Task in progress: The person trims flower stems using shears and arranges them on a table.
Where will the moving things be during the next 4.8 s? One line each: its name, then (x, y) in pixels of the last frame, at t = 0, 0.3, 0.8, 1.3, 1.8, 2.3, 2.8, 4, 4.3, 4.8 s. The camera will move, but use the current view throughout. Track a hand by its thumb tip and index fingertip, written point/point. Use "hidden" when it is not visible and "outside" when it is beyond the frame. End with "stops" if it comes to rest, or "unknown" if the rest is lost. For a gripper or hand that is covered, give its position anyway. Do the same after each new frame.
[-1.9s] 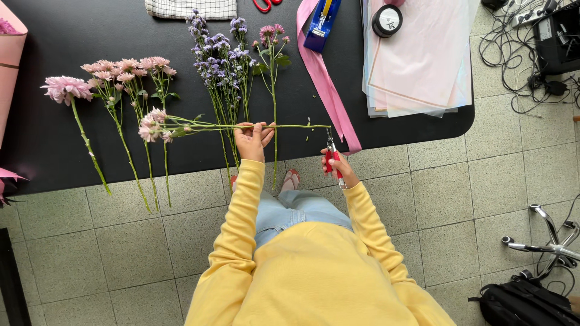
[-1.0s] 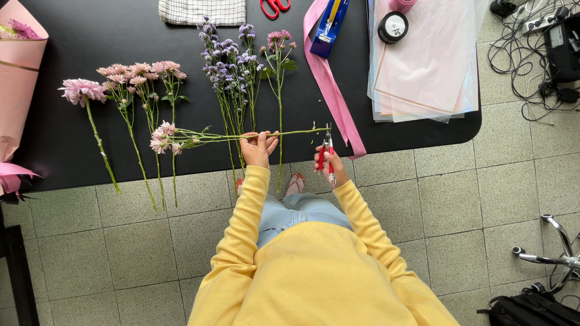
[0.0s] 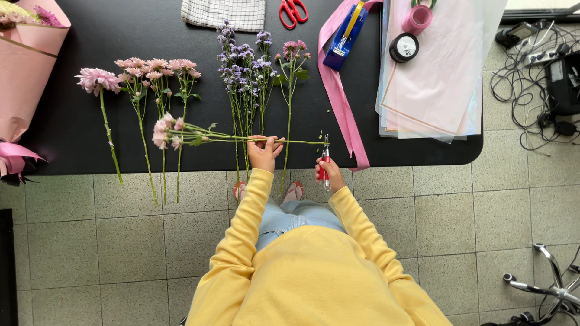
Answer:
red-handled pruning shears: (324, 164) (329, 157) (289, 150) (214, 203) (188, 220) (167, 195) (238, 182) (348, 159) (353, 156) (370, 155)
pale pink spray chrysanthemum stem: (230, 139) (213, 122) (162, 159) (158, 196) (160, 197) (131, 161) (165, 135) (196, 122) stops
magenta chrysanthemum stem: (290, 109) (290, 109) (290, 109) (290, 109) (290, 109) (290, 109) (290, 109) (290, 109) (310, 108) (287, 66)
left hand: (271, 136)/(263, 136) (268, 132)/(263, 130) (223, 153)/(227, 157) (184, 184)/(183, 172) (172, 192)/(171, 181) (164, 198)/(164, 189) (194, 156)/(190, 148) (304, 139)/(297, 138) (311, 145)/(307, 138) (306, 102)/(304, 95)
right hand: (318, 160)/(315, 160) (322, 157)/(323, 150) (284, 158)/(275, 137) (197, 187)/(197, 169) (159, 199)/(144, 189) (165, 206)/(152, 183) (234, 185)/(230, 171) (349, 159)/(338, 151) (353, 158)/(343, 150) (371, 157)/(358, 147)

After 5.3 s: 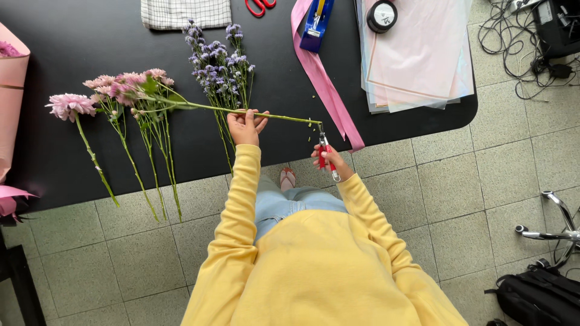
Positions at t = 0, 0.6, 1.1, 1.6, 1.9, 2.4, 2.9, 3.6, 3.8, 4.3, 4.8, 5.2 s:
red-handled pruning shears: (326, 153) (316, 147) (308, 140) (301, 139) (301, 138) (303, 138) (324, 137) (331, 131) (330, 131) (323, 126) (323, 136) (321, 135)
magenta chrysanthemum stem: (213, 108) (206, 130) (206, 133) (206, 141) (204, 143) (206, 141) (207, 93) (282, 153) (290, 157) (292, 164) (292, 149) (265, 125)
left hand: (249, 109)/(242, 110) (249, 120)/(244, 123) (249, 123)/(243, 125) (246, 129)/(240, 131) (248, 130)/(242, 132) (248, 129)/(242, 132) (264, 127)/(260, 122) (287, 137)/(285, 129) (294, 138)/(292, 137) (296, 128)/(293, 126) (299, 133)/(290, 111) (273, 94)/(294, 112)
right hand: (322, 152)/(314, 145) (313, 143)/(304, 141) (304, 134)/(299, 136) (295, 134)/(294, 141) (295, 136)/(293, 147) (296, 139)/(295, 147) (316, 132)/(321, 132) (324, 134)/(325, 126) (323, 135)/(324, 126) (315, 136)/(315, 122) (315, 138)/(315, 124) (313, 142)/(313, 129)

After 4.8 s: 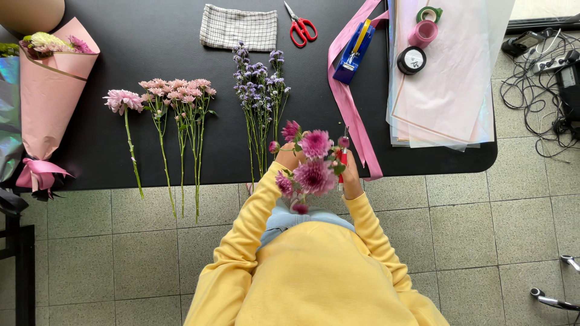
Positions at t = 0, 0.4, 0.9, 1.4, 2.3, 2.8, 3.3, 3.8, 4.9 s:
red-handled pruning shears: (343, 158) (340, 157) (325, 160) (301, 176) (294, 211) (306, 210) (329, 190) (345, 175) (334, 166)
magenta chrysanthemum stem: (310, 168) (289, 141) (270, 98) (219, 137) (224, 130) stops
purple aster stem: (275, 116) (275, 116) (275, 116) (275, 116) (275, 116) (279, 119) (280, 108) (223, 100) (224, 118)
left hand: (318, 154)/(312, 133) (300, 115)/(318, 133) (270, 145)/(262, 138) (231, 173)/(218, 158) (271, 151)/(261, 146) (281, 157)/(278, 154) (291, 140)/(289, 136) (273, 115)/(268, 114) (269, 126)/(264, 127)
right hand: (334, 160)/(336, 147) (332, 163)/(334, 151) (317, 165)/(317, 154) (293, 177)/(295, 169) (287, 207)/(292, 202) (300, 206)/(304, 200) (322, 188)/(325, 181) (339, 174)/(337, 167) (327, 163)/(326, 163)

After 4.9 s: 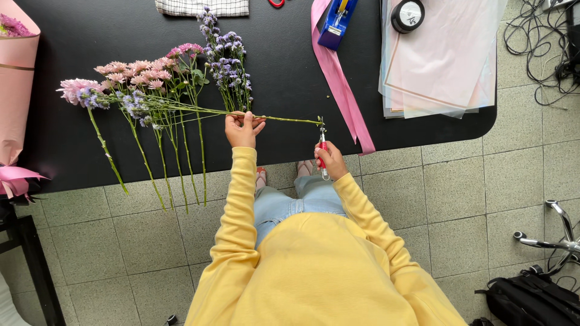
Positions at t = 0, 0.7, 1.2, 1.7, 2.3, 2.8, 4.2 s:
red-handled pruning shears: (323, 150) (325, 148) (336, 142) (342, 143) (338, 143) (321, 153) (265, 176)
purple aster stem: (195, 110) (195, 103) (253, 90) (307, 164) (302, 139) (246, 73) (224, 97)
bunch of purple aster sprigs: (235, 87) (235, 87) (235, 87) (235, 87) (235, 87) (235, 87) (294, 99)
left hand: (247, 111)/(243, 113) (250, 111)/(247, 110) (283, 133)/(289, 130) (303, 143)/(300, 140) (292, 143)/(294, 139) (257, 146)/(255, 141) (235, 142)/(228, 139)
right hand: (315, 148)/(314, 147) (318, 144)/(315, 146) (331, 136)/(326, 137) (340, 134)/(330, 138) (335, 135)/(328, 135) (317, 146)/(313, 144) (260, 190)/(268, 172)

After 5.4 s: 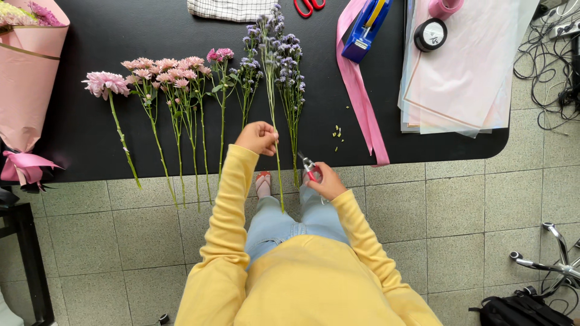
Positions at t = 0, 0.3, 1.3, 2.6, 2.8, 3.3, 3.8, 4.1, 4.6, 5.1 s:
red-handled pruning shears: (310, 169) (340, 163) (355, 158) (347, 154) (346, 154) (366, 151) (371, 152) (363, 165) (339, 180) (331, 193)
purple aster stem: (271, 100) (271, 85) (242, 143) (236, 152) (235, 151) (221, 118) (331, 132) (331, 154) (290, 130) (255, 113)
left hand: (278, 135)/(276, 134) (289, 101)/(288, 100) (287, 132)/(283, 132) (285, 141)/(281, 141) (284, 141)/(281, 141) (295, 141)/(296, 137) (324, 166)/(331, 167) (315, 179)/(319, 182) (277, 194)/(276, 194) (257, 166)/(258, 165)
right hand: (305, 184)/(311, 166) (333, 173)/(335, 155) (350, 157)/(346, 150) (339, 151)/(338, 153) (339, 152)/(338, 155) (357, 147)/(361, 145) (363, 147)/(366, 147) (357, 156)/(362, 157) (332, 174)/(336, 176) (322, 188)/(328, 188)

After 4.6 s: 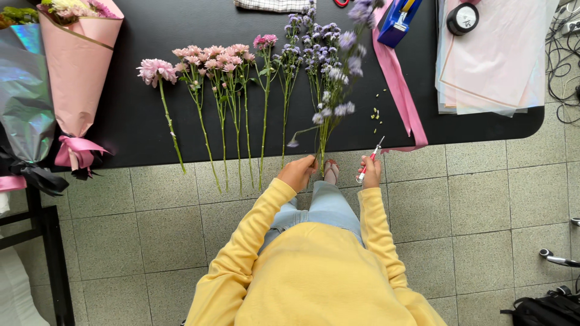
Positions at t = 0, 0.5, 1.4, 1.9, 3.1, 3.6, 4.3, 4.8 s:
red-handled pruning shears: (370, 160) (362, 173) (378, 166) (385, 149) (398, 138) (399, 139) (395, 146) (391, 137)
purple aster stem: (333, 100) (293, 93) (299, 86) stops
bunch of purple aster sprigs: (320, 86) (320, 86) (326, 92) (330, 93) (386, 84) (358, 60) (315, 89) (316, 94)
left hand: (314, 170)/(313, 170) (289, 150)/(290, 148) (333, 136)/(326, 125) (322, 135)/(319, 129) (355, 107)/(358, 105) (359, 109)/(348, 95) (342, 101)/(331, 104) (346, 108)/(337, 112)
right hand: (363, 154)/(366, 157) (354, 168)/(358, 169) (370, 163)/(374, 162) (382, 150)/(373, 144) (395, 140)/(384, 134) (396, 141)/(385, 134) (394, 150)/(382, 140) (388, 138)/(379, 132)

